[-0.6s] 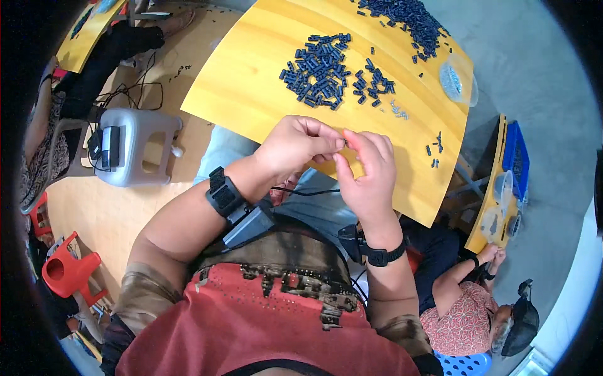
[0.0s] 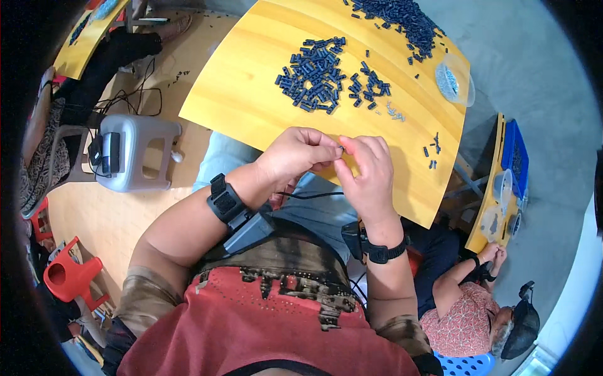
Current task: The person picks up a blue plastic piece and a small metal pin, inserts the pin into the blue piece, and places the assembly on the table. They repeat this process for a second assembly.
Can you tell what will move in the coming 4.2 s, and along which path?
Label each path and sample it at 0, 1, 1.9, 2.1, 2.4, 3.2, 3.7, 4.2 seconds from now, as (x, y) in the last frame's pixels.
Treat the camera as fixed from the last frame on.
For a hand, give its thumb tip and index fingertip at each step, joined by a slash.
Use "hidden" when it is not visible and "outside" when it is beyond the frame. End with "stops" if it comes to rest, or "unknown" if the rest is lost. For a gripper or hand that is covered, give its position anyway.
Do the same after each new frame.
small dark blue plastic piece: (340, 148) (344, 147) (341, 144) (340, 142) (340, 144) (339, 156) (336, 169) (336, 179)
small dark blue plastic piece: hidden hidden (417, 80) (417, 80) (417, 85) (354, 153) (343, 167) (341, 179)
left hand: (336, 152)/(336, 155) (339, 147)/(341, 149) (334, 148)/(337, 146) (331, 147)/(336, 145) (332, 148)/(337, 148) (332, 159)/(333, 158) (328, 172)/(331, 170) (324, 185)/(328, 181)
right hand: (339, 160)/(344, 143) (342, 160)/(347, 145) (413, 84)/(421, 90) (413, 82)/(420, 87) (418, 88)/(420, 90) (358, 159)/(359, 152) (348, 173)/(349, 165) (347, 184)/(350, 178)

